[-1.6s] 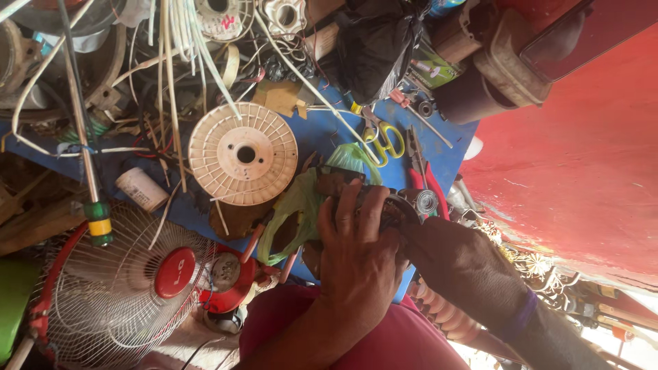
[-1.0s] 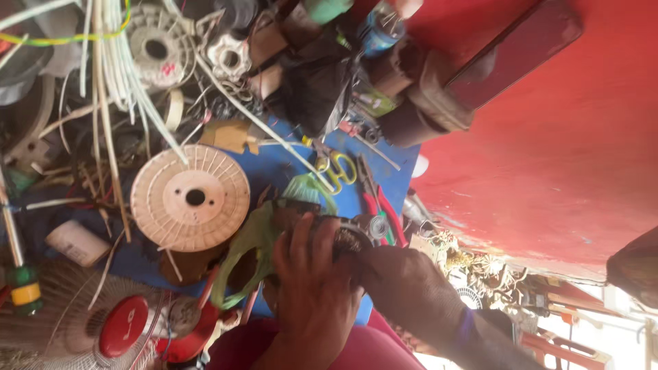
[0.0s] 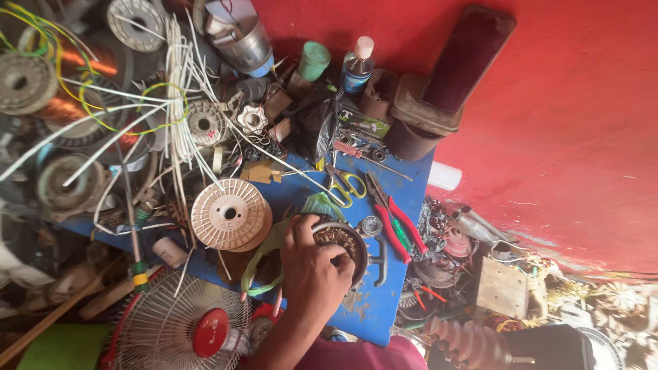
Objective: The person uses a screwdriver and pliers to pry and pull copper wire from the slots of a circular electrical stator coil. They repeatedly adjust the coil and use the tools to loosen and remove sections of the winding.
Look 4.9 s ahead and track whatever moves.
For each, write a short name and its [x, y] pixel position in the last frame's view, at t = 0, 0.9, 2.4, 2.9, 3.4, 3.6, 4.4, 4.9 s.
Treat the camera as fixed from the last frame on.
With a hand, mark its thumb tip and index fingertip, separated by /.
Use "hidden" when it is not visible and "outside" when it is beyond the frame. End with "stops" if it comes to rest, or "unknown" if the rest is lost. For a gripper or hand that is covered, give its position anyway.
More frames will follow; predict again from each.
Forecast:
motor stator housing with copper windings: [336, 253] [334, 261] [307, 257] [307, 257] [307, 257] [314, 262] [358, 282] [347, 280]
green plastic bag: [265, 255] [265, 255] [265, 255] [265, 255] [265, 255] [265, 255] [265, 255] [322, 214]
left hand: [343, 257]/[341, 248] [359, 295]/[335, 255] [299, 308]/[295, 307] [271, 296]/[270, 296] [268, 287]/[267, 286] [272, 282]/[272, 280] [312, 248]/[313, 240] [305, 226]/[303, 245]
right hand: [467, 291]/[480, 278] [477, 305]/[485, 297] [451, 281]/[457, 274] [409, 250]/[416, 245] [351, 224]/[347, 214] [363, 237]/[359, 230] [410, 284]/[405, 269] [388, 273]/[383, 252]

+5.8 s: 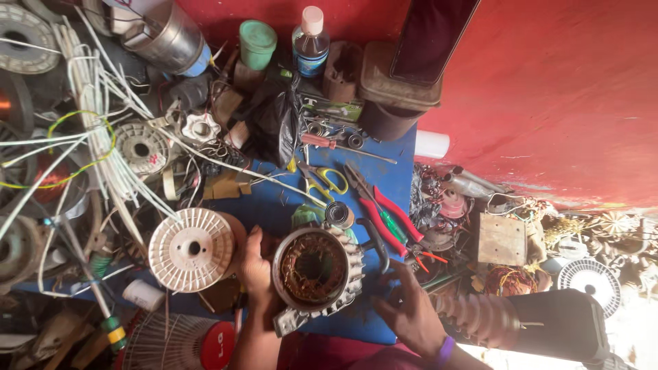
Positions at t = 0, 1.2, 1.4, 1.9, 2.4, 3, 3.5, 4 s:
motor stator housing with copper windings: [314, 270] [352, 281] [358, 279] [359, 283] [363, 276] [368, 279] [361, 270] [365, 275]
green plastic bag: [308, 218] [291, 294] stops
left hand: [253, 233]/[265, 231] [302, 254]/[295, 251] [354, 281]/[346, 269] [398, 315]/[341, 239] [390, 307]/[326, 237] [383, 303]/[321, 238] [381, 314]/[314, 237] [381, 309]/[318, 237]
right hand: [378, 302]/[388, 258] [456, 313]/[454, 294] [465, 299]/[453, 287] [414, 284]/[405, 267] [395, 282]/[388, 265] [399, 285]/[387, 268] [401, 286]/[387, 266] [396, 283]/[381, 268]

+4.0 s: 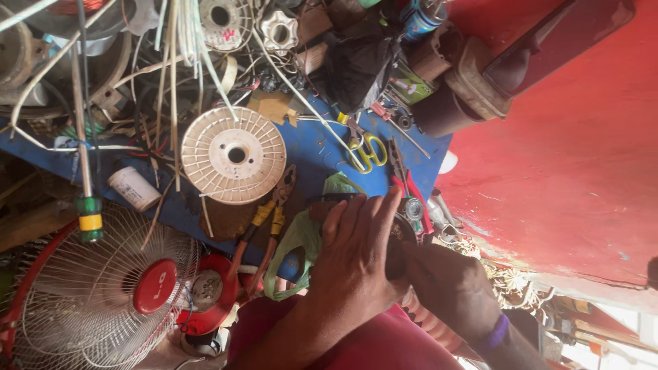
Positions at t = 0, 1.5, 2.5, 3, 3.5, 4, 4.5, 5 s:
motor stator housing with copper windings: [391, 247] [388, 247] [390, 245] [393, 243] [396, 247] [378, 238] stops
small white insulation strip: hidden [434, 276] [455, 260] [465, 253] [437, 269] hidden hidden hidden
left hand: [407, 283]/[393, 188] [418, 277]/[394, 190] [410, 276]/[393, 188] [416, 284]/[412, 204] [412, 281]/[407, 201] [411, 273]/[401, 234] [416, 272]/[397, 230] [412, 272]/[399, 229]
right hand: [413, 265]/[406, 246] [416, 267]/[413, 247] [416, 263]/[410, 251] [467, 281]/[464, 259] [446, 291]/[434, 280] [416, 252]/[416, 240] [411, 252]/[411, 229] [411, 254]/[409, 232]

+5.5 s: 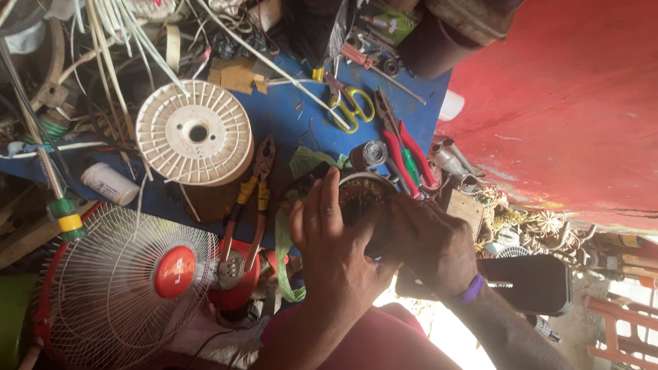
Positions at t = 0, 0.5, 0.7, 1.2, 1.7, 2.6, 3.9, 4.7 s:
left hand: [403, 248]/[375, 203] [399, 242]/[381, 212] [392, 243]/[382, 211] [396, 244]/[376, 217] [397, 242]/[379, 213] [394, 243]/[382, 214] [396, 247]/[371, 230] [392, 250]/[368, 235]
right hand: [394, 226]/[393, 199] [393, 230]/[390, 201] [393, 230]/[392, 198] [400, 231]/[392, 206] [396, 221]/[392, 197] [394, 227]/[389, 202] [392, 216]/[392, 213] [393, 224]/[390, 202]

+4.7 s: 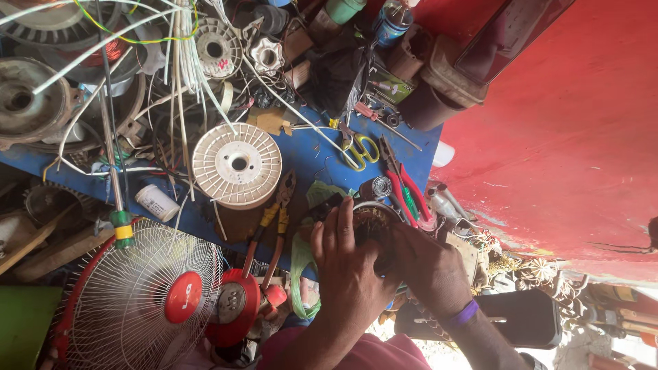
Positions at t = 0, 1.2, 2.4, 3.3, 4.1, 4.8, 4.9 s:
motor stator housing with copper windings: [373, 235] [375, 241] [386, 240] [378, 229] [372, 229] stops
green-handled screwdriver: [408, 198] [408, 198] [415, 188] [442, 283] [424, 269] [451, 300] [452, 301]
left hand: [398, 266]/[378, 251] [382, 240]/[373, 232] [390, 241]/[384, 233] [415, 255]/[379, 236] [417, 254]/[378, 240] [377, 230]/[368, 223] [376, 229]/[369, 219]
right hand: [399, 244]/[396, 225] [401, 272]/[400, 247] [414, 195]/[414, 179] [443, 309]/[437, 275] [426, 280]/[413, 259] [459, 297]/[456, 274] [460, 302]/[458, 280]

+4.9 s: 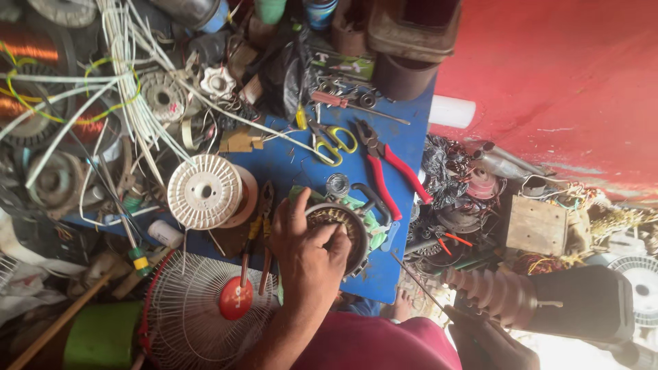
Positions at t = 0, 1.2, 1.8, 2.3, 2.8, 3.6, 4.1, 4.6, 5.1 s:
green-handled screwdriver: [434, 300] [422, 306] [399, 302] [329, 260] [289, 234] [325, 216] [284, 203] [299, 207] [312, 203]
left hand: [342, 234]/[334, 225] [335, 234]/[334, 230] [389, 309]/[382, 294] [335, 275]/[350, 283] [320, 252]/[313, 234] [358, 233]/[360, 233] [327, 213]/[324, 203] [341, 215]/[313, 197] [350, 210]/[322, 209]
right hand: [445, 300]/[439, 275] [440, 312]/[438, 284] [432, 319]/[429, 306] [396, 245]/[402, 228] [416, 242]/[405, 233] [387, 256]/[380, 240] [379, 232]/[374, 220] [375, 239]/[365, 227] [379, 239]/[375, 224]

